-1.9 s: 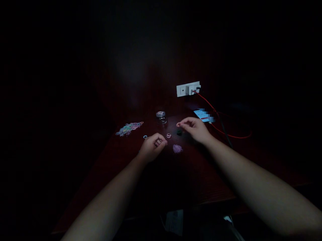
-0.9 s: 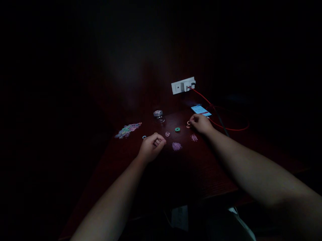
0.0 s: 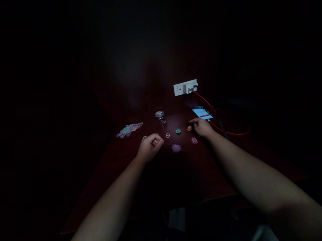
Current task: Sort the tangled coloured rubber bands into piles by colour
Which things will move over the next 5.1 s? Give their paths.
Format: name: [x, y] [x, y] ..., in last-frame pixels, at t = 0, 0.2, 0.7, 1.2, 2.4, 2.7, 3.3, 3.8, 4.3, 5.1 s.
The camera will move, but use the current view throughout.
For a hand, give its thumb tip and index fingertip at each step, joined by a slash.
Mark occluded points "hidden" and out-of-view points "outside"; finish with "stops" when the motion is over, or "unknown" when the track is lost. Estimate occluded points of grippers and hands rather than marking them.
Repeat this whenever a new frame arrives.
thin purple rubber band: hidden hidden hidden hidden hidden hidden [126, 136] [138, 133] [162, 138] [166, 141]
left hand: [163, 141]/[162, 143] [162, 141]/[161, 143] [160, 139]/[159, 141] [159, 139]/[158, 140] [137, 138]/[132, 135] [136, 137]/[132, 135] [129, 136]/[130, 135] [137, 134]/[137, 132] [161, 140]/[159, 137] [163, 143]/[163, 139]
right hand: [192, 124]/[188, 123] [189, 130]/[185, 126] [187, 130]/[185, 126] [191, 126]/[186, 124] [194, 129]/[191, 125] [195, 128]/[193, 124] [203, 134]/[200, 126] [201, 132]/[197, 127] [166, 140]/[163, 137] [169, 141]/[169, 143]

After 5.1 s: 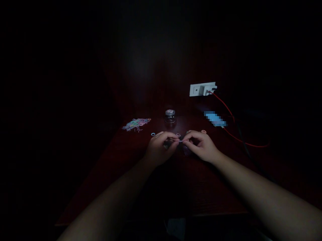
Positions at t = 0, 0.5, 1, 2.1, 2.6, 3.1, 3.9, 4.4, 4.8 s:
thin purple rubber band: [181, 141] [181, 143] [181, 143] [181, 143] [181, 144] [181, 145] [181, 144] [187, 135] [183, 136]
left hand: [178, 143]/[178, 138] [178, 144]/[179, 145] [177, 145]/[178, 141] [177, 144]/[178, 144] [177, 144]/[177, 144] [177, 145]/[177, 145] [177, 143]/[177, 144] [183, 136]/[183, 137] [175, 138]/[174, 138]
right hand: [184, 142]/[183, 143] [184, 144]/[182, 145] [184, 144]/[184, 145] [185, 144]/[183, 145] [185, 145]/[183, 146] [184, 144]/[184, 146] [183, 143]/[184, 146] [189, 136]/[188, 138] [190, 135]/[190, 138]

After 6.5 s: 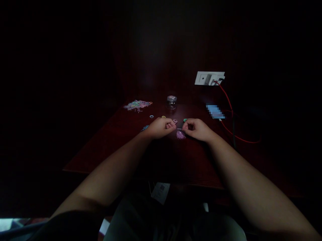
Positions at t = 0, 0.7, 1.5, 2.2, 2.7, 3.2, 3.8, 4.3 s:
left hand: [175, 129]/[175, 129] [176, 134]/[177, 134] [174, 137]/[176, 137] [175, 137]/[178, 135] [174, 135]/[176, 134] [140, 115]/[139, 114] [138, 114]/[138, 114] [140, 110]/[137, 109]

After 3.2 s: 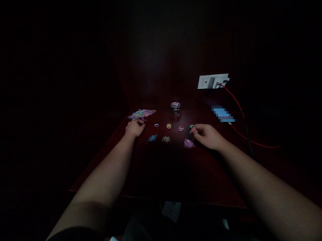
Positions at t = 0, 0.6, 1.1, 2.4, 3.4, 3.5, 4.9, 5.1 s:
thin pink rubber band: hidden hidden [142, 119] [184, 133] [184, 134] [184, 136] [214, 140] [214, 142]
left hand: [144, 125]/[143, 123] [142, 124]/[142, 123] [144, 120]/[141, 119] [181, 134]/[180, 132] [180, 135]/[180, 133] [182, 138]/[179, 135] [177, 139]/[178, 137] [177, 138]/[177, 137]
right hand: [194, 133]/[191, 135] [194, 132]/[192, 133] [193, 132]/[192, 134] [187, 133]/[184, 134] [188, 134]/[187, 135] [188, 136]/[187, 137] [217, 144]/[218, 143] [216, 145]/[217, 144]

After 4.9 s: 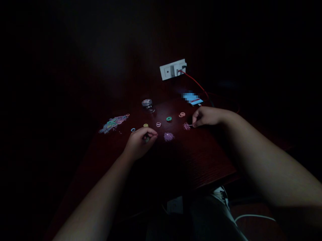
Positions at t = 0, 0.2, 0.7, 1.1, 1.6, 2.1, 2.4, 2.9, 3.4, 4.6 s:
thin pink rubber band: [191, 125] [191, 127] [185, 126] [167, 138] [164, 135] [162, 133] [159, 134] [159, 136] [161, 135] [167, 131]
left hand: [156, 137]/[156, 135] [156, 137]/[156, 135] [158, 138]/[157, 136] [166, 140]/[164, 137] [161, 138]/[162, 137] [158, 134]/[160, 135] [156, 135]/[157, 136] [156, 138]/[156, 139] [159, 138]/[159, 140] [160, 137]/[161, 139]
right hand: [194, 127]/[195, 127] [194, 128]/[194, 128] [187, 130]/[189, 129] [168, 141]/[170, 142] [167, 136]/[167, 136] [165, 133]/[165, 134] [163, 135]/[163, 136] [163, 135]/[162, 138] [164, 136]/[164, 137] [171, 131]/[171, 134]

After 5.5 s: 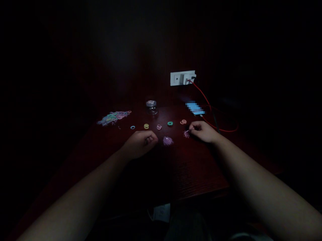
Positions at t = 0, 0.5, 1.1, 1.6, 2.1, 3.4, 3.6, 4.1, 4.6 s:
thin rubber band: hidden hidden hidden hidden hidden hidden hidden [138, 120] [153, 127]
left hand: [157, 141]/[156, 143] [156, 141]/[156, 143] [156, 141]/[156, 143] [155, 140]/[155, 143] [153, 139]/[152, 140] [120, 128]/[118, 129] [119, 128]/[119, 129] [138, 122]/[137, 120] [152, 129]/[148, 124]
right hand: [190, 131]/[191, 133] [190, 131]/[192, 133] [190, 132]/[192, 134] [189, 133]/[191, 135] [189, 135]/[192, 136] [195, 123]/[204, 126] [196, 122]/[204, 126] [198, 120]/[206, 125] [157, 134]/[153, 125]

